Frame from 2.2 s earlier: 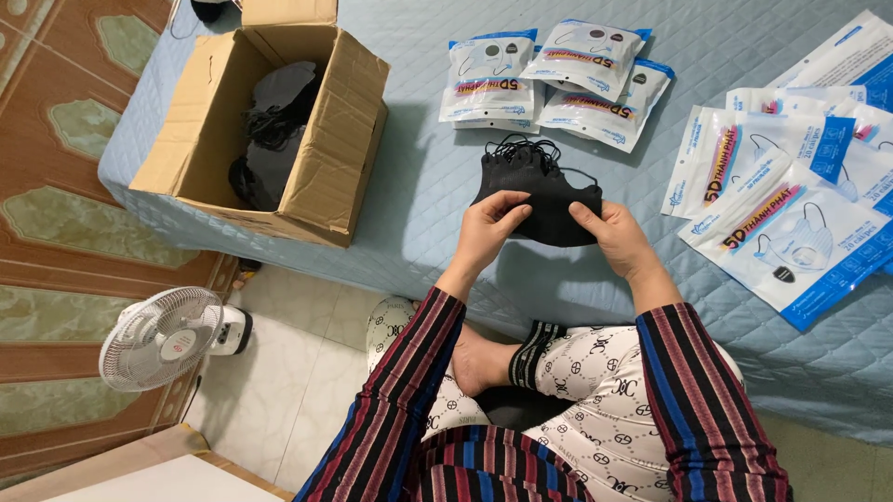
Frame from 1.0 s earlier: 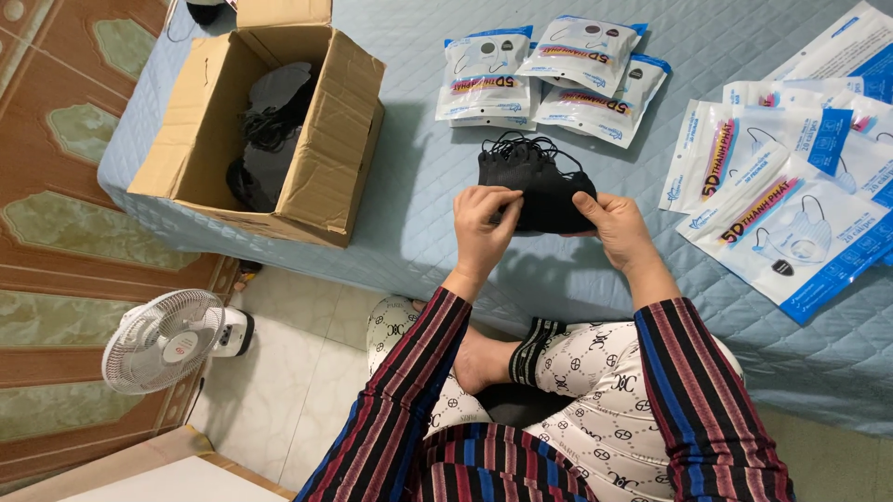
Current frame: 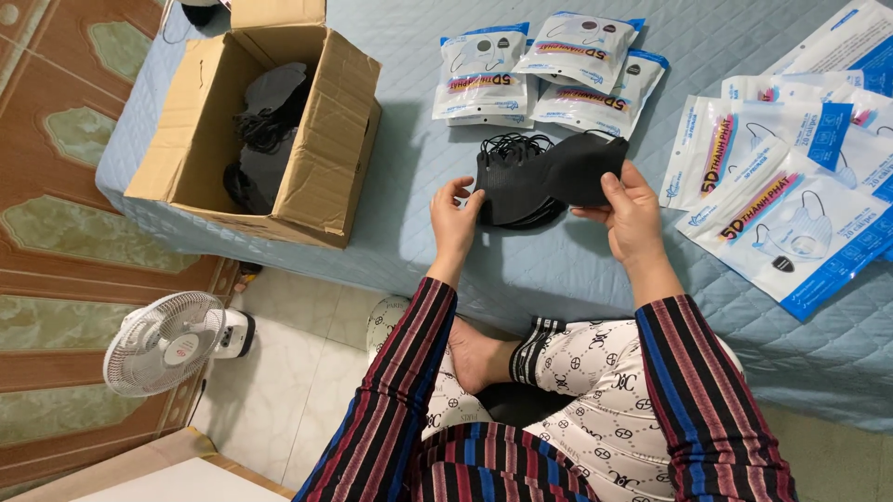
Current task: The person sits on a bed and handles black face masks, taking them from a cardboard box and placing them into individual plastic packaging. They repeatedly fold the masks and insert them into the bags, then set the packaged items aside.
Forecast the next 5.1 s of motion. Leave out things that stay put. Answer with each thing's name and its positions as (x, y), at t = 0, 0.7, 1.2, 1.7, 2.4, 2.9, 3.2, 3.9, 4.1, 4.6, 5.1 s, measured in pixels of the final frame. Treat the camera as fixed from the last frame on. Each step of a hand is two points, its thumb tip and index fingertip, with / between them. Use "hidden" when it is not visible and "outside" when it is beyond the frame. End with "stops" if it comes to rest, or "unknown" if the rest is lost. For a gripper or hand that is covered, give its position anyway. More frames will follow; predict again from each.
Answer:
stack of black face masks: (516, 190) (516, 190) (511, 190) (513, 201) (528, 207) (524, 231) (552, 195) (556, 182) (543, 192) (557, 201) (543, 212)
black face mask: (583, 169) (539, 191) hidden hidden hidden hidden hidden hidden hidden hidden hidden
left hand: (482, 194)/(471, 181) (514, 193)/(512, 175) (501, 195)/(478, 194) (523, 211)/(497, 209) (524, 231)/(517, 201) (513, 191)/(508, 191) (503, 187)/(483, 170) (518, 202)/(473, 175) (544, 212)/(530, 192) (539, 215)/(526, 189) (540, 222)/(528, 197)
right hand: (604, 175)/(603, 163) (573, 193)/(568, 169) (564, 203)/(574, 183) (560, 214)/(569, 186) (550, 223)/(560, 198) (546, 221)/(549, 211) (584, 188)/(589, 193) (569, 191)/(565, 189) (552, 204)/(541, 203) (576, 214)/(593, 147) (552, 237)/(542, 174)

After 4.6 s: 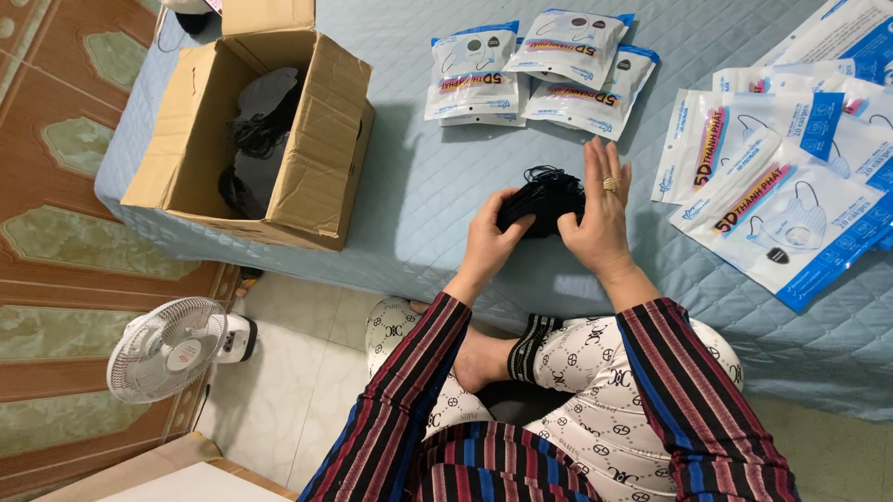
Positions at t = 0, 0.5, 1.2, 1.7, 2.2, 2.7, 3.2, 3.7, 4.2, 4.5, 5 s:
stack of black face masks: (541, 205) (533, 214) (487, 198) (495, 186) (532, 205) (530, 213) (519, 215) (512, 216) (501, 216) (493, 215) (528, 225)
white and blue plastic mask bag: (780, 220) (780, 220) (780, 220) (780, 220) (780, 220) (780, 220) (780, 220) (799, 232) (616, 199) (607, 204) (603, 208)
left hand: (535, 215)/(521, 190) (535, 222)/(523, 197) (475, 198)/(466, 187) (491, 195)/(466, 177) (539, 220)/(519, 198) (534, 219)/(496, 182) (522, 226)/(513, 204) (510, 224)/(505, 204) (497, 224)/(495, 207) (488, 224)/(489, 207) (517, 235)/(519, 215)
right hand: (572, 213)/(587, 146) (549, 236)/(537, 174) (605, 193)/(633, 147) (565, 194)/(579, 158) (559, 204)/(549, 181) (546, 209)/(555, 205) (602, 176)/(634, 150) (732, 189)/(771, 176) (579, 192)/(579, 186) (550, 224)/(554, 215) (561, 215)/(563, 213)

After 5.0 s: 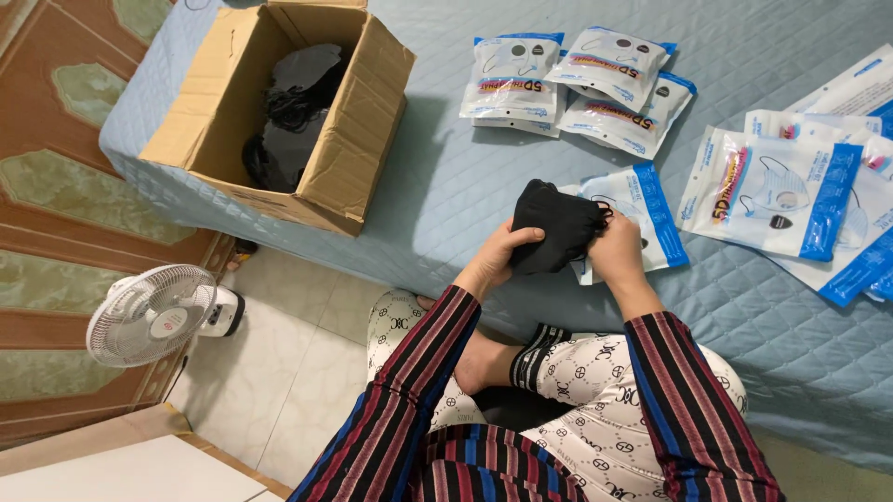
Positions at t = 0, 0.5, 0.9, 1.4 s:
white and blue plastic mask bag: (628, 220) (641, 205) (656, 193) (628, 189)
left hand: (543, 235)/(546, 216) (552, 226)/(540, 198) (564, 238)/(563, 206) (567, 221)/(552, 202)
right hand: (583, 223)/(584, 221) (605, 207)/(604, 197) (608, 194)/(611, 192) (583, 206)/(587, 205)

